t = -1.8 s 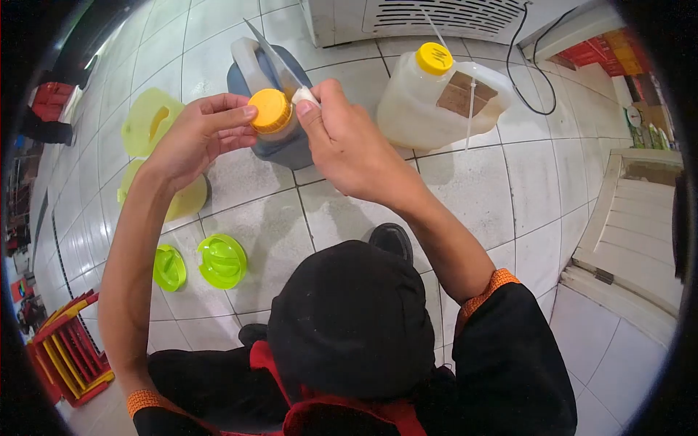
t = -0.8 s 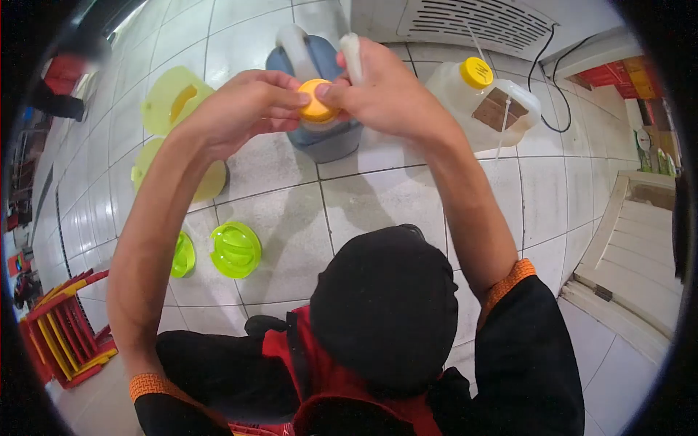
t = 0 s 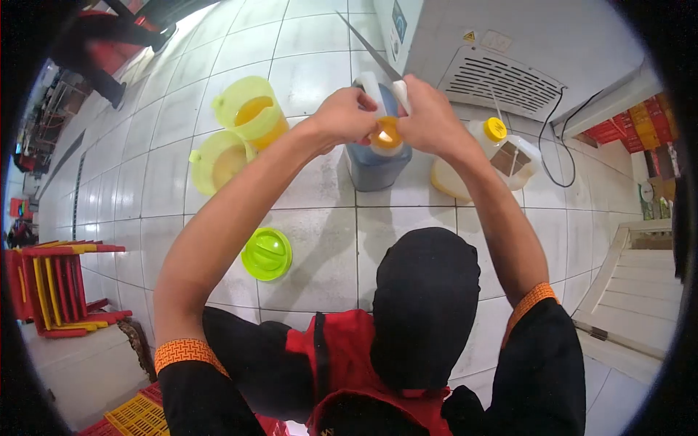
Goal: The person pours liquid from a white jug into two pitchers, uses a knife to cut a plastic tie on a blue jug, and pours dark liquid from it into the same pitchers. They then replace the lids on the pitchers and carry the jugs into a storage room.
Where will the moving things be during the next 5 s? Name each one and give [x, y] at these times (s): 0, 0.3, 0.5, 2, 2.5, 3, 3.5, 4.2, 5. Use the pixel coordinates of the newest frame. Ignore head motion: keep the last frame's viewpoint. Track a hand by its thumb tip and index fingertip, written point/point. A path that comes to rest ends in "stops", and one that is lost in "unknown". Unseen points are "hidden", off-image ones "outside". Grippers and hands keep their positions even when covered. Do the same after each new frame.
blue jug of dark liquid: [377, 142] [377, 142] [377, 142] [377, 142] [377, 142] [366, 140] [365, 149] stops
white-handled knife: [390, 74] [427, 120] [419, 192] [412, 157] [431, 190] [409, 197] stops
yellow-orange screw cap: [385, 133] [385, 133] [385, 133] [385, 133] [385, 133] [382, 129] [388, 126] [394, 122] [449, 128]
yellow plastic seal ring: [384, 143] [386, 146] [385, 164] [377, 190] [407, 216] [403, 228] stops
left hand: [378, 124]/[377, 118] [376, 152]/[373, 137] [377, 208]/[380, 193] [375, 190]/[369, 191] [403, 211]/[404, 191] [372, 171]/[365, 111] [354, 150]/[356, 111] [334, 134]/[337, 96] [309, 128]/[310, 92]
right hand: [390, 121]/[400, 105] [398, 159]/[410, 152] [388, 195]/[405, 194] [425, 171]/[429, 163] [439, 207]/[443, 194] [370, 134]/[394, 122] [383, 147]/[381, 128] [394, 142]/[390, 116] [449, 146]/[438, 117]

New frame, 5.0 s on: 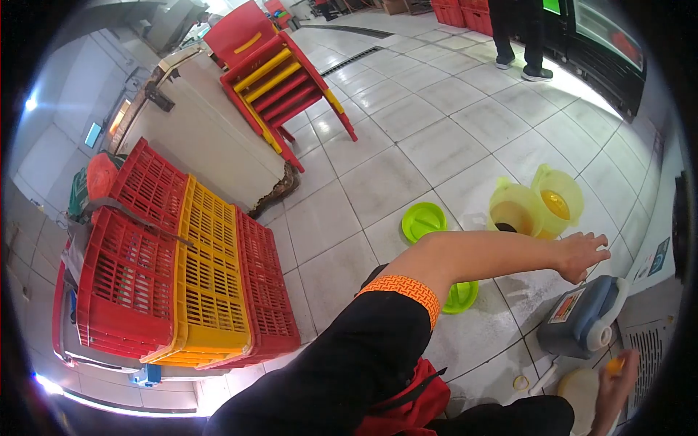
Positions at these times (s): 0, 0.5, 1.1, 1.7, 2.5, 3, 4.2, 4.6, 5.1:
blue jug of dark liquid: [580, 317] [580, 317] [586, 320] [575, 320] [546, 330] [550, 334] [560, 344] stops
white-handled knife: [551, 371] [551, 371] [551, 371] [551, 371] [551, 371] [551, 371] [598, 311] stops
yellow-orange screw cap: [615, 366] hidden hidden [533, 412] stops
left hand: [581, 275]/[603, 256] [587, 283]/[608, 259] [575, 329]/[571, 316] [540, 307]/[539, 298] [515, 325]/[512, 326] [533, 306]/[531, 302] [583, 318]/[584, 298] stops
right hand: [605, 375]/[620, 354] [553, 398]/[563, 396] [607, 291]/[615, 298] [596, 293]/[600, 294] [558, 360]/[552, 359] [556, 373]/[565, 368] [598, 312]/[590, 320] stops

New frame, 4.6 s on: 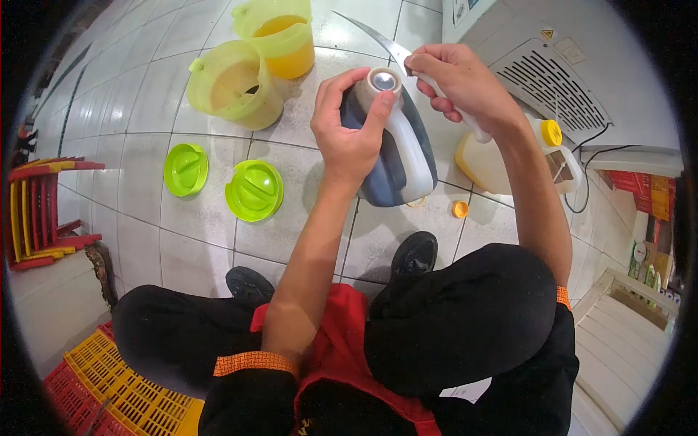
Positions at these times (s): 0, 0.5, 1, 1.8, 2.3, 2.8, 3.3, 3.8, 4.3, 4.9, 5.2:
blue jug of dark liquid: [390, 144] [391, 146] [391, 145] [393, 145] [393, 144] [397, 144] [407, 150] [419, 157] [419, 154] [414, 146] [415, 146]
white-handled knife: [406, 61] [402, 66] [403, 65] [399, 68] [399, 68] [395, 66] [384, 59] [371, 57] outside [397, 63] [391, 59]
left hand: [387, 95]/[367, 75] [389, 95]/[368, 75] [388, 94]/[367, 75] [390, 94]/[368, 76] [390, 94]/[369, 76] [392, 95]/[363, 77] [401, 95]/[373, 75] [410, 95]/[384, 69] stops
right hand: [413, 63]/[410, 81] [413, 69]/[404, 83] [413, 66]/[406, 83] [410, 69]/[405, 84] [405, 71]/[406, 88] [400, 74]/[416, 96] [407, 70]/[423, 94] [415, 68]/[431, 90] [480, 12]/[487, 27] [421, 62]/[422, 85] [419, 59]/[423, 83]

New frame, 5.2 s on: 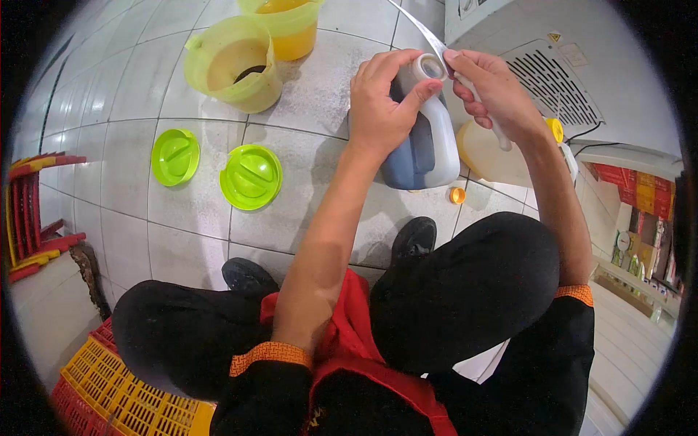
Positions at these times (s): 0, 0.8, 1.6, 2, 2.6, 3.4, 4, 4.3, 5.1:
blue jug of dark liquid: [418, 133] [409, 134] [400, 123] [395, 116] [384, 122] [399, 124] [396, 131] [385, 121] [354, 99]
white-handled knife: [445, 54] [453, 56] [469, 17] [502, 21] hidden hidden hidden [413, 176] [413, 176]
left hand: [440, 87]/[418, 59] [437, 85]/[418, 60] [436, 88]/[420, 61] [431, 75]/[408, 49] [389, 57]/[401, 51] [355, 78]/[372, 81] [336, 90]/[357, 92] [311, 89]/[341, 86] [276, 105]/[314, 99]
right hand: [451, 54]/[450, 77] [452, 59]/[451, 82] [445, 25]/[449, 52] [480, 24]/[484, 44] [419, 136]/[422, 135] [446, 173]/[456, 153] [434, 160]/[433, 150] [431, 144]/[429, 132] [358, 81]/[353, 75]

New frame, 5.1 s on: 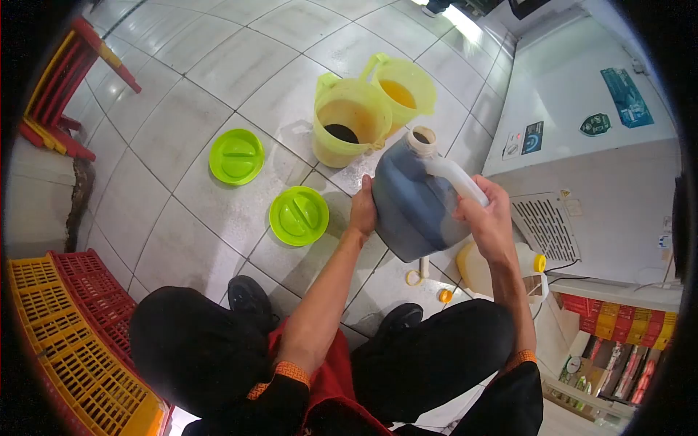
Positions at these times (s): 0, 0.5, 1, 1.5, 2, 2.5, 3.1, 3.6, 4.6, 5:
blue jug of dark liquid: [420, 199] [419, 200] [423, 205] [425, 211] [421, 211] [423, 214] stops
left hand: [363, 175]/[385, 182] [360, 185]/[390, 192] [372, 193]/[392, 192] [373, 198]/[399, 197] [367, 196]/[399, 197] [367, 199]/[400, 199] [363, 203]/[398, 203] [362, 204]/[400, 209] stops
right hand: [460, 204]/[456, 196] [438, 173]/[437, 176] [428, 155]/[431, 161] [426, 153]/[433, 162] [416, 147]/[428, 152] [419, 147]/[434, 153] [412, 146]/[422, 144] [407, 146]/[419, 140] stops

